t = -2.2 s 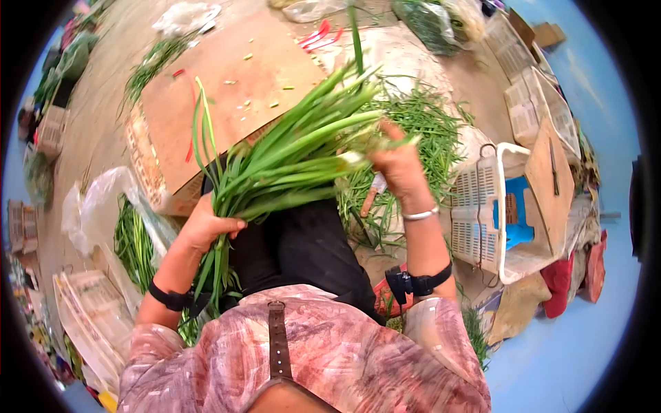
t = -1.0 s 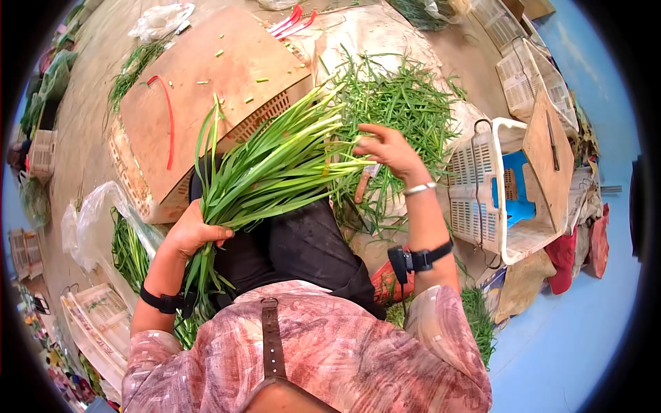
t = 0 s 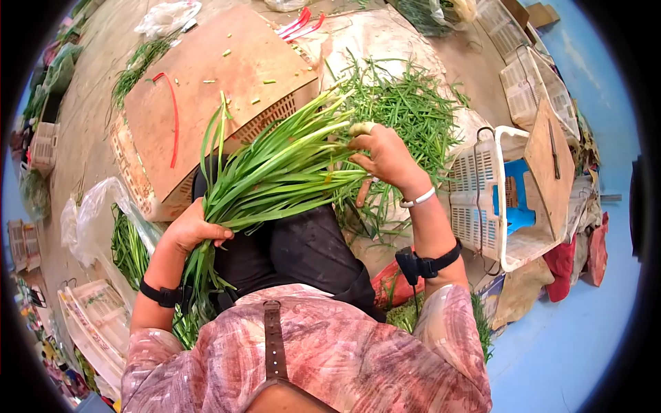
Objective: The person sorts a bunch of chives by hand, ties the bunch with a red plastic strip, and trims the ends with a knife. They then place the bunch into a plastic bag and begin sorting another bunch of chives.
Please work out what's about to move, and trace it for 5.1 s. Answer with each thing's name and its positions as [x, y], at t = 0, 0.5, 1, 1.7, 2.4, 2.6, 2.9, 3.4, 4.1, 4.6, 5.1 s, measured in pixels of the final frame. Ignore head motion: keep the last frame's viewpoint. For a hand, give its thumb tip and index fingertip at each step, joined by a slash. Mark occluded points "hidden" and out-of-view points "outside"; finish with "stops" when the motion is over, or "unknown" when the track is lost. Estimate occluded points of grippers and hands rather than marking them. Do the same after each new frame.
bunch of green chives: [268, 173] [266, 175] [262, 176] [258, 181] [257, 180] [260, 184] [264, 179] [263, 191] [268, 185] [268, 187] [267, 191]
left hand: [230, 233]/[236, 211] [230, 233]/[237, 209] [229, 239]/[236, 211] [230, 237]/[237, 214] [232, 248]/[242, 219] [234, 248]/[241, 220] [229, 237]/[234, 217] [227, 228]/[222, 196] [229, 225]/[226, 194] [226, 227]/[224, 194] [225, 233]/[222, 197]
right hand: [357, 154]/[352, 143] [415, 127]/[422, 123] [383, 108]/[382, 110] [326, 179]/[325, 170] [321, 207]/[322, 202] [410, 121]/[415, 108] [337, 114]/[339, 103] [353, 189]/[357, 158] [409, 122]/[420, 113] [410, 117]/[408, 118] [322, 142]/[319, 140]

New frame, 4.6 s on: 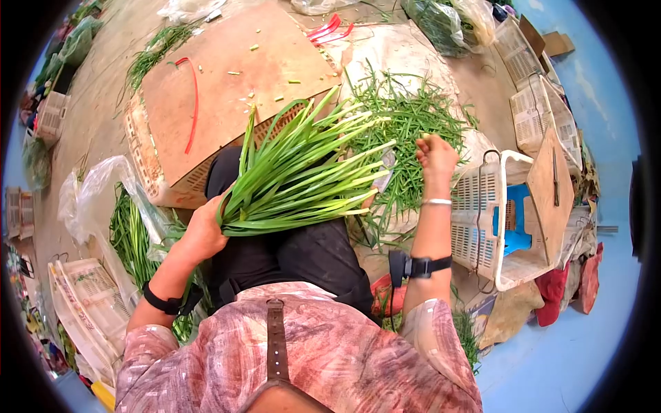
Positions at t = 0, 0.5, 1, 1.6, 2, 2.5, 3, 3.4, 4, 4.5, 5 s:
bunch of green chives: [285, 184] [284, 188] [279, 187] [284, 188] [269, 190] [262, 196] [257, 201] [249, 213] [243, 222] [246, 222] [236, 222]
left hand: [238, 219]/[240, 185] [235, 224]/[238, 188] [212, 214]/[228, 179] [216, 214]/[233, 185] [214, 214]/[229, 185] [203, 219]/[215, 186] [201, 225]/[221, 197] [202, 229]/[222, 206] [197, 242]/[222, 229] [200, 240]/[226, 227] [192, 238]/[197, 208]
right hand: [425, 133]/[423, 134] [344, 147]/[341, 145] [407, 164]/[403, 163] [366, 137]/[362, 132] [445, 130]/[452, 114] [349, 127]/[341, 119] [425, 115]/[427, 110] [266, 132]/[249, 123] [370, 143]/[365, 141] [256, 145]/[238, 137] [417, 108]/[419, 100]

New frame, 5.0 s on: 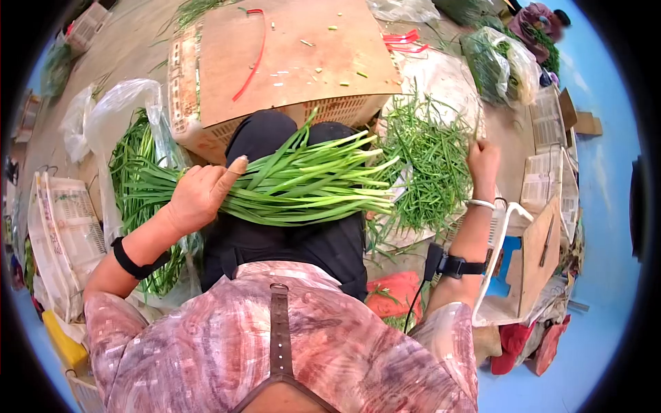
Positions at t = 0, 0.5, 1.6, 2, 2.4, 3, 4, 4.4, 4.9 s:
bunch of green chives: [279, 184] [286, 187] [280, 150] [287, 110] [340, 57] [332, 62] [318, 69] [319, 68] [327, 73]
left hand: [221, 187]/[246, 156] [226, 190]/[255, 171] [215, 157]/[233, 146] [240, 100]/[260, 84] [296, 4]/outside [369, 117]/[369, 124] [338, 123]/[363, 126] [352, 139]/[359, 131] [346, 141]/[362, 133]
right hand: [462, 140]/[465, 134] [324, 117]/[313, 112] [345, 215]/[363, 141] [356, 176]/[365, 155] [362, 145]/[364, 143] [349, 149]/[359, 147] [326, 48]/[327, 42] [348, 9]/[349, 10] outside

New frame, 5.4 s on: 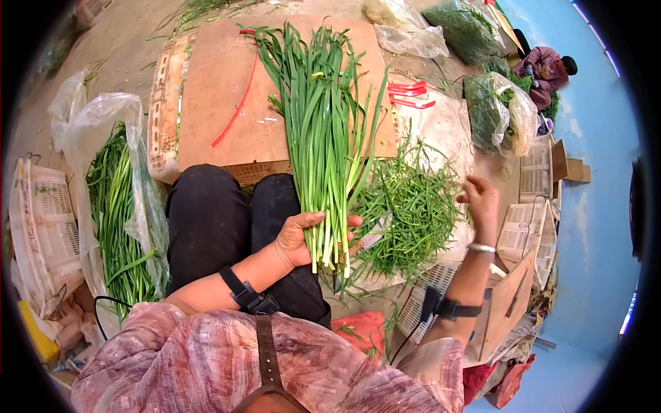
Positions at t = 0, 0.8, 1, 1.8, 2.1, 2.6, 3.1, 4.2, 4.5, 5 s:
bunch of green chives: [321, 142] [317, 128] [316, 124] [323, 134] [329, 122] [324, 122] [327, 124] [314, 118] stops
left hand: [321, 211]/[351, 209] [343, 223]/[345, 210] [345, 224]/[346, 206] [345, 227]/[346, 210] [348, 221]/[342, 192] [324, 198]/[312, 176] [311, 193]/[322, 189] [305, 183]/[323, 179] [322, 184]/[317, 174] [294, 171]/[323, 171]
right hand: [468, 179]/[470, 175] [329, 83]/[327, 70] [322, 69]/[322, 65] [488, 184]/[492, 182] [337, 204]/[358, 161] [333, 178]/[329, 164] [330, 185]/[339, 160] [332, 173]/[339, 157] [329, 178]/[335, 156] [343, 177]/[348, 154]

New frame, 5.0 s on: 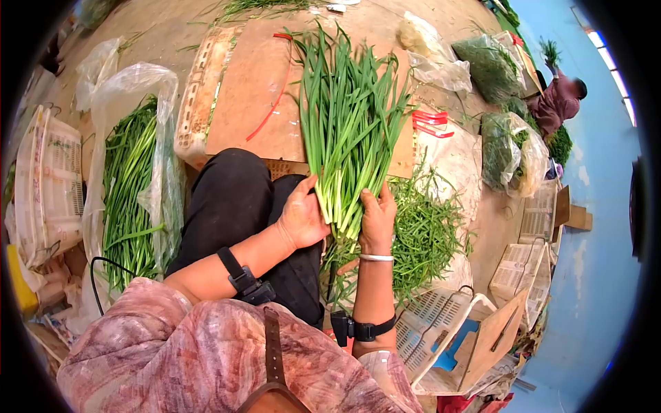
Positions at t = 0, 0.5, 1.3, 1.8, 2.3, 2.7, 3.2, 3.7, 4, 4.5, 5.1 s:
left hand: [320, 174]/[346, 179] [327, 186]/[340, 190] [324, 184]/[339, 187] [320, 179]/[338, 177] [321, 179]/[342, 176] [319, 179]/[339, 178] [318, 180]/[339, 181] [333, 194]/[337, 195] [330, 190]/[338, 187] [336, 193]/[339, 192] [345, 195]/[345, 199]
right hand: [362, 188]/[369, 168] [345, 194]/[378, 162] [349, 190]/[359, 183] [369, 188]/[372, 183] [375, 188]/[380, 182] [358, 187]/[368, 172] [341, 161]/[345, 158] [340, 172]/[339, 155] [344, 152]/[347, 148] [378, 179]/[373, 171] [354, 207]/[364, 199]

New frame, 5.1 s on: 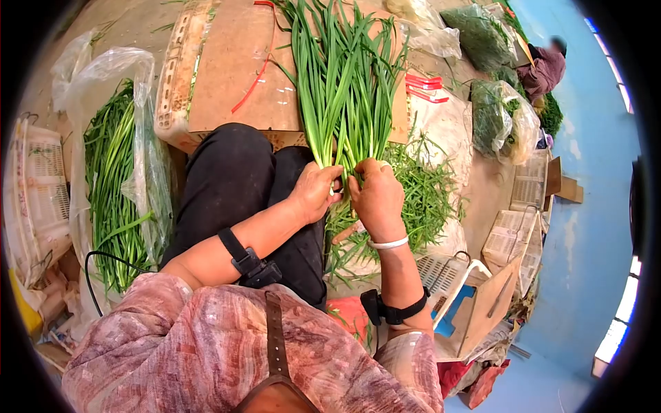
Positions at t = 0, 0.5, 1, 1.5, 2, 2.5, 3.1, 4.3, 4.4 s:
left hand: [341, 163]/[342, 167] [341, 163]/[341, 167] [342, 160]/[342, 160] [347, 163]/[347, 154] [333, 165]/[336, 163] [327, 164]/[328, 163] [330, 159]/[340, 160] [321, 150]/[342, 156] [324, 152]/[344, 157]
right hand: [351, 175]/[361, 167] [354, 172]/[361, 165] [360, 167]/[363, 167] [386, 160]/[387, 159] [390, 177]/[384, 169] [350, 175]/[351, 183] [362, 164]/[361, 168] [366, 155]/[364, 155] [355, 168]/[353, 164]

